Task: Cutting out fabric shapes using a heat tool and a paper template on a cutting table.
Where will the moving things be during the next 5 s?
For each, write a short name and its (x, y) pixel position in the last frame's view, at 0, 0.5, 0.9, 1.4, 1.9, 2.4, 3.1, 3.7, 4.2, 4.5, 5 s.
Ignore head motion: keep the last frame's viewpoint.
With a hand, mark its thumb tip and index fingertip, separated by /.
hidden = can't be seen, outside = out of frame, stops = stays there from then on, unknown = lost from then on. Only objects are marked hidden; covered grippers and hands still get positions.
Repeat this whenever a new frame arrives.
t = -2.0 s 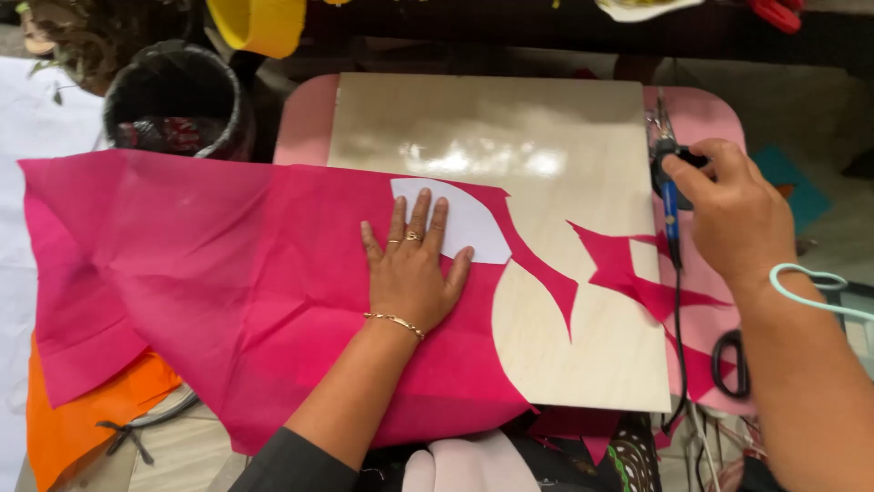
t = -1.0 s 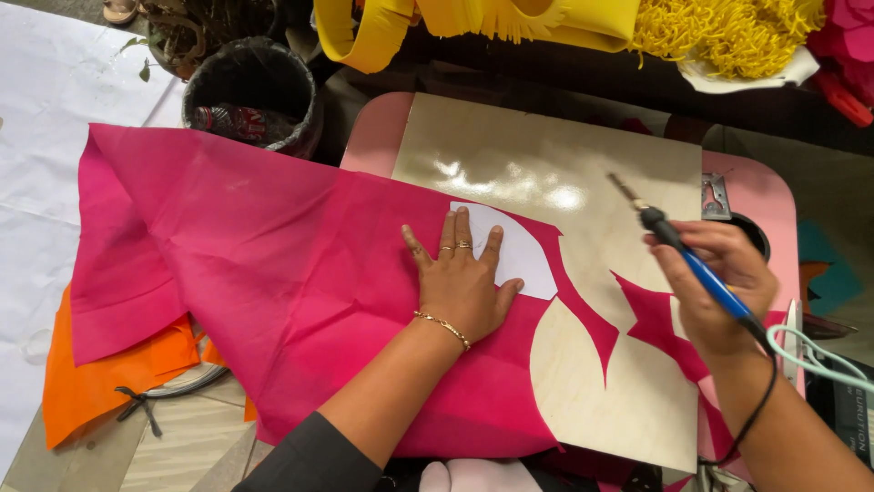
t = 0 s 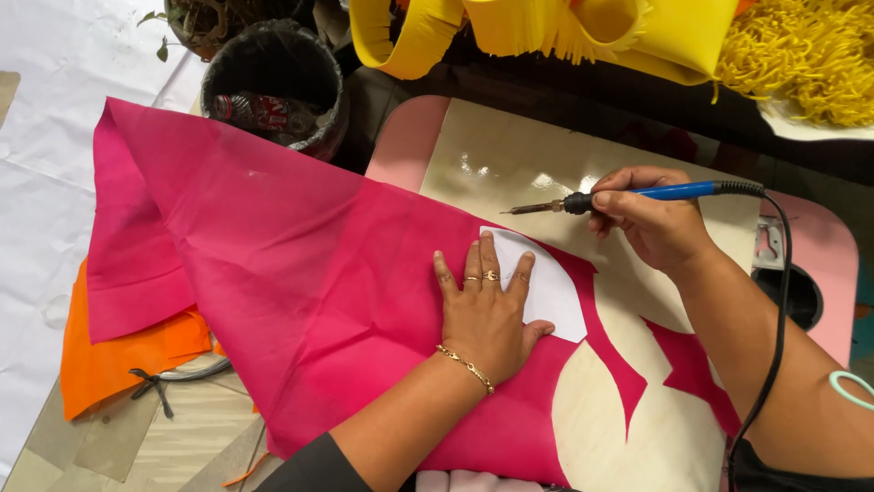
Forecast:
blue-handled soldering iron: (608, 200) (589, 204) (585, 203) (582, 203) (586, 205) (596, 211) (604, 214) (593, 219) (605, 229) (609, 234) (620, 244)
left hand: (550, 329)/(526, 255) (552, 326)/(526, 255) (553, 326)/(526, 254) (551, 326)/(525, 254) (551, 326)/(525, 255) (552, 326)/(525, 255) (554, 325)/(500, 249) (554, 327)/(496, 247) (553, 329)/(496, 241) stops
right hand: (596, 199)/(601, 196) (569, 207)/(574, 202) (565, 207)/(570, 201) (562, 207)/(566, 202) (566, 211)/(572, 206) (577, 217)/(581, 210) (585, 222)/(589, 211) (576, 226)/(580, 214) (591, 235)/(593, 221) (596, 242)/(597, 225) (606, 254)/(608, 235)

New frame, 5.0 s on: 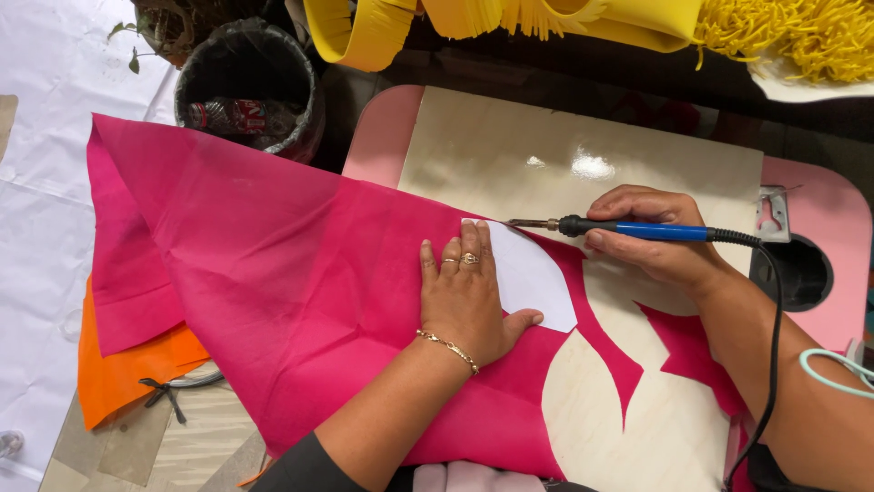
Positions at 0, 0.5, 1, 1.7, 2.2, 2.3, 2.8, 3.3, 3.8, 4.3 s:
blue-handled soldering iron: (606, 228) (606, 242) (606, 262) (616, 275) (624, 285) (625, 287) (622, 300) (620, 311) (624, 316) (632, 325)
left hand: (541, 321)/(480, 231) (539, 319)/(489, 229) (538, 318)/(494, 231) (539, 321)/(500, 235) (540, 319)/(512, 237) (540, 319)/(511, 237) (542, 317)/(515, 240) (540, 316)/(514, 241) (541, 316)/(522, 243) unknown
right hand: (592, 240)/(593, 219) (589, 254)/(592, 234) (590, 268)/(587, 252) (602, 281)/(597, 268) (606, 290)/(603, 276) (610, 292)/(605, 278) (609, 304)/(606, 293) (610, 310)/(606, 306) (615, 316)/(610, 314) (626, 326)/(619, 321)

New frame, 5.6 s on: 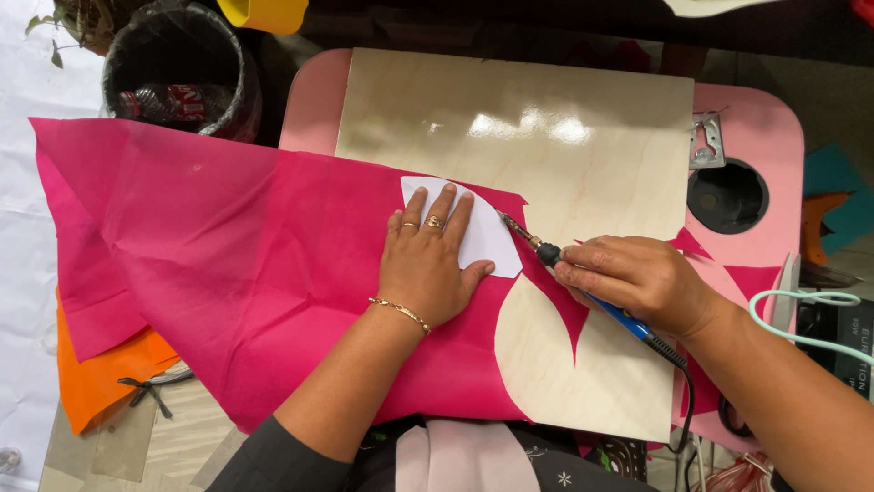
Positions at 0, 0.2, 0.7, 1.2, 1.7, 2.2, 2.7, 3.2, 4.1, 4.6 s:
blue-handled soldering iron: (574, 277) (573, 279) (573, 286) (573, 295) (571, 302) (571, 310) (570, 318) (571, 327) (571, 338) (571, 347)
left hand: (490, 264)/(466, 198) (489, 265)/(481, 211) (489, 263)/(490, 218) (487, 264)/(494, 225) (485, 265)/(493, 225) (485, 264)/(495, 229) stops
right hand: (569, 281)/(562, 272) (567, 281)/(559, 275) (566, 289)/(557, 283) (567, 298)/(558, 291) (566, 309)/(558, 299) (564, 314)/(556, 305) (566, 322)/(560, 315) (567, 333)/(559, 322) (563, 346)/(562, 333) (564, 354)/(563, 346)

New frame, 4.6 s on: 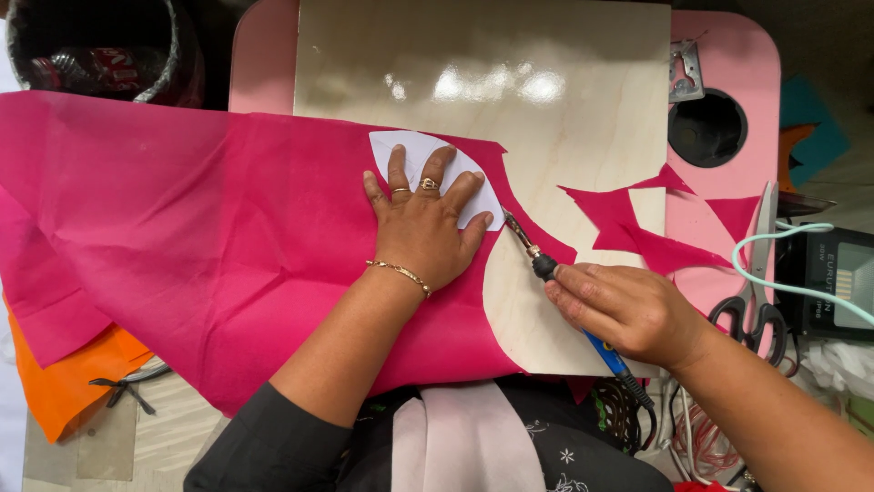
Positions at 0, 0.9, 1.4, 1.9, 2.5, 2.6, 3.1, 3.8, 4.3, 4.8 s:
blue-handled soldering iron: (565, 294) (568, 305) (570, 312) (572, 319) (609, 240) (600, 210) (574, 163) (530, 112) (548, 105) (657, 258)
curved pink fabric offcut strip: (545, 239) (545, 239) (545, 239) (545, 239) (545, 239) (545, 239) (534, 200) (506, 151) (517, 135) (557, 161)
right hand: (558, 301)/(557, 293) (558, 310)/(559, 305) (559, 316)/(560, 311) (560, 324)/(564, 320) (587, 240)/(588, 235) (556, 210)/(576, 196) (528, 179)/(561, 158) (479, 130)/(519, 108) (493, 121)/(541, 93) (645, 262)/(652, 245)

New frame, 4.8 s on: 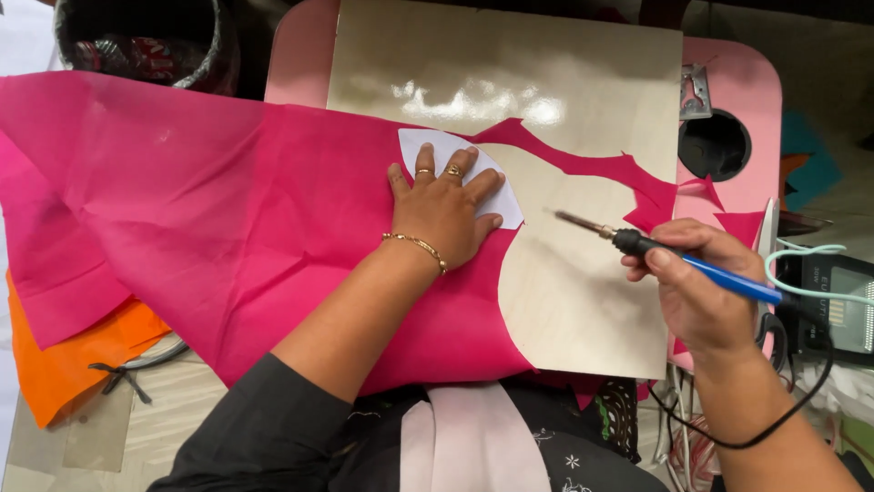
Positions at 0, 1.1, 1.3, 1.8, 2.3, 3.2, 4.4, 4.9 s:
blue-handled soldering iron: (665, 256) (621, 175) (617, 175) (616, 171) (612, 167) (616, 159) (662, 162) (625, 283)
left hand: (496, 219)/(495, 177) (506, 219)/(495, 183) (506, 219)/(494, 182) (506, 220)/(493, 184) (512, 223)/(494, 177) (509, 222)/(493, 176) (512, 220)/(493, 180) (446, 188)/(489, 175)
right hand: (653, 259)/(660, 243) (610, 178)/(617, 175) (607, 179)/(610, 176) (606, 174)/(611, 171) (601, 172)/(606, 170) (604, 163)/(611, 160) (648, 166)/(648, 169) (608, 283)/(618, 281)

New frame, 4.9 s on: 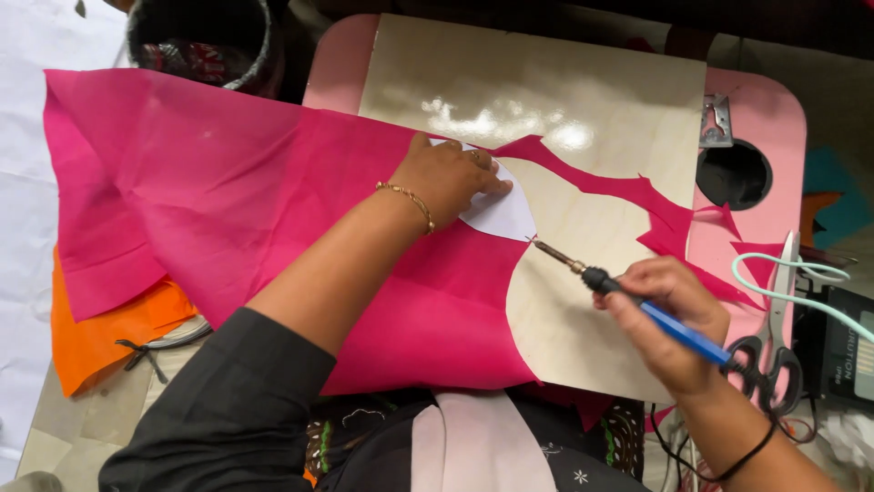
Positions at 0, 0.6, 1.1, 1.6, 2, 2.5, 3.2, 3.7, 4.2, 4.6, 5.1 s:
blue-handled soldering iron: (627, 299) (499, 285) (479, 271) (476, 268) (478, 272) (484, 278) (479, 274) (480, 275) (490, 282) (497, 279) (508, 282)
left hand: (460, 197)/(503, 188) (457, 188)/(490, 184) (454, 191)/(488, 188) (455, 189)/(491, 185) (449, 191)/(484, 188) stops
right hand: (610, 298)/(620, 297) (488, 278)/(493, 279) (465, 270)/(471, 266) (460, 269)/(466, 264) (462, 272)/(468, 268) (469, 279)/(475, 273) (465, 276)/(471, 270) (464, 277)/(471, 273) (479, 282)/(482, 277) (483, 279)/(488, 275) (494, 282)/(497, 279)

